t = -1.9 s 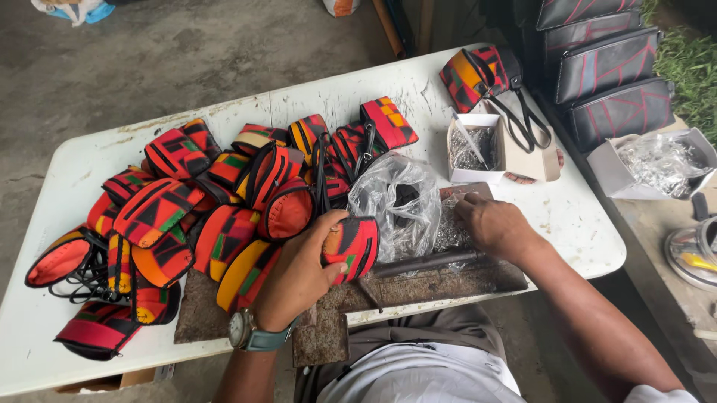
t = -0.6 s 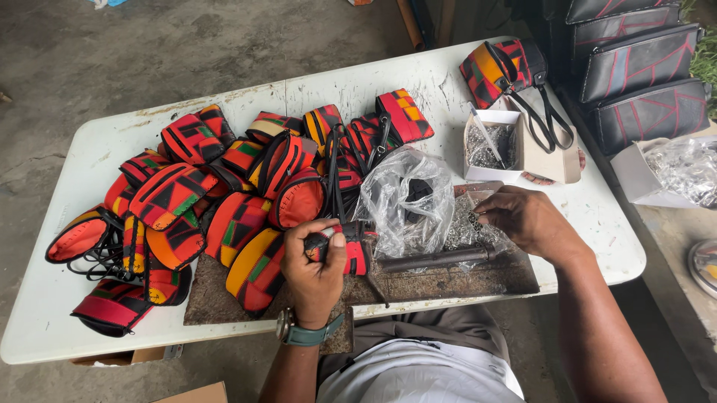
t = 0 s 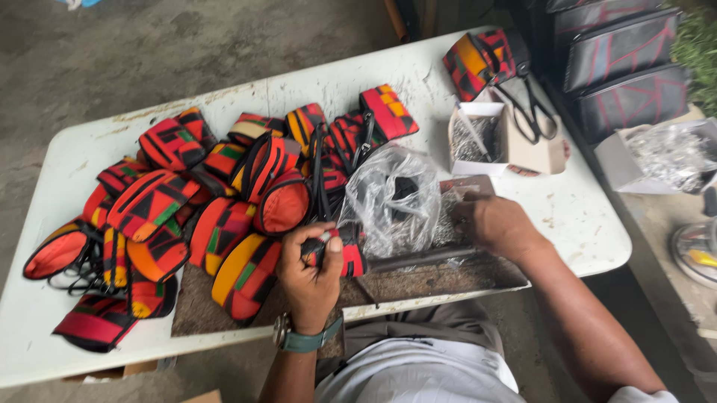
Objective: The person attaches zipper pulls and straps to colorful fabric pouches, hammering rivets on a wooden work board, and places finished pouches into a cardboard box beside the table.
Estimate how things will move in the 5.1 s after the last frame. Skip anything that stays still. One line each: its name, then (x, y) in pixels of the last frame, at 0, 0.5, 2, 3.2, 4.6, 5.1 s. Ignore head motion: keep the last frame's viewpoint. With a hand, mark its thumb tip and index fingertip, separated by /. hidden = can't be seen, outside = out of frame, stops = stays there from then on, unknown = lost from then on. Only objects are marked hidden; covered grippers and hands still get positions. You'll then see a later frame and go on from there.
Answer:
red and black patterned fabric pouch: (338, 252) (340, 255) (407, 236) (361, 248) (313, 247) (321, 248)
left hand: (336, 240)/(320, 231) (338, 243)/(321, 235) (408, 218)/(389, 205) (364, 247)/(350, 232) (310, 243)/(285, 233) (315, 245)/(290, 234)
right hand: (461, 225)/(460, 222) (462, 221)/(459, 213) (430, 232)/(452, 218) (466, 220)/(465, 215) (409, 227)/(400, 223) (471, 217)/(466, 210)

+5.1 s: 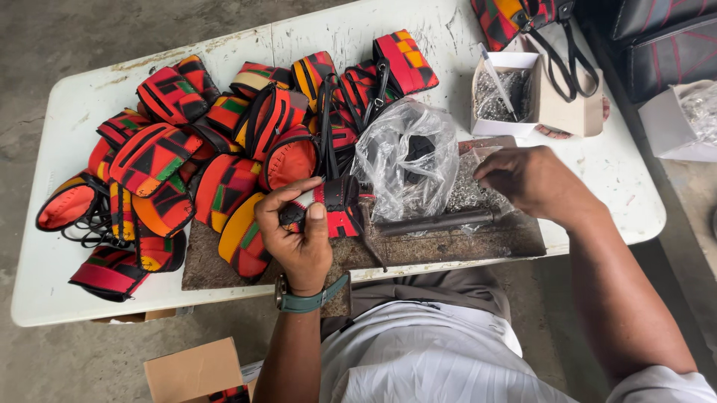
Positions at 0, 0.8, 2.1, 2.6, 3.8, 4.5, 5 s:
red and black patterned fabric pouch: (327, 208) (320, 212) (323, 219) (325, 223) (333, 231) (352, 228) (406, 236)
small clear bag of metal rivets: (475, 187) (475, 187) (475, 187) (475, 187) (475, 187) (539, 187) (536, 187)
dark metal rod: (435, 223) (435, 223) (410, 235) (414, 236) (431, 241) stops
left hand: (320, 206)/(294, 193) (312, 204)/(288, 193) (312, 212)/(291, 200) (313, 218)/(292, 205) (323, 226)/(304, 211) (341, 224)/(323, 208) (407, 234)/(392, 213)
right hand: (489, 180)/(484, 173) (486, 184)/(479, 172) (434, 236)/(410, 201) (463, 242)/(442, 215) (549, 144)/(542, 136) (561, 191)/(576, 172) (526, 135)/(533, 132)

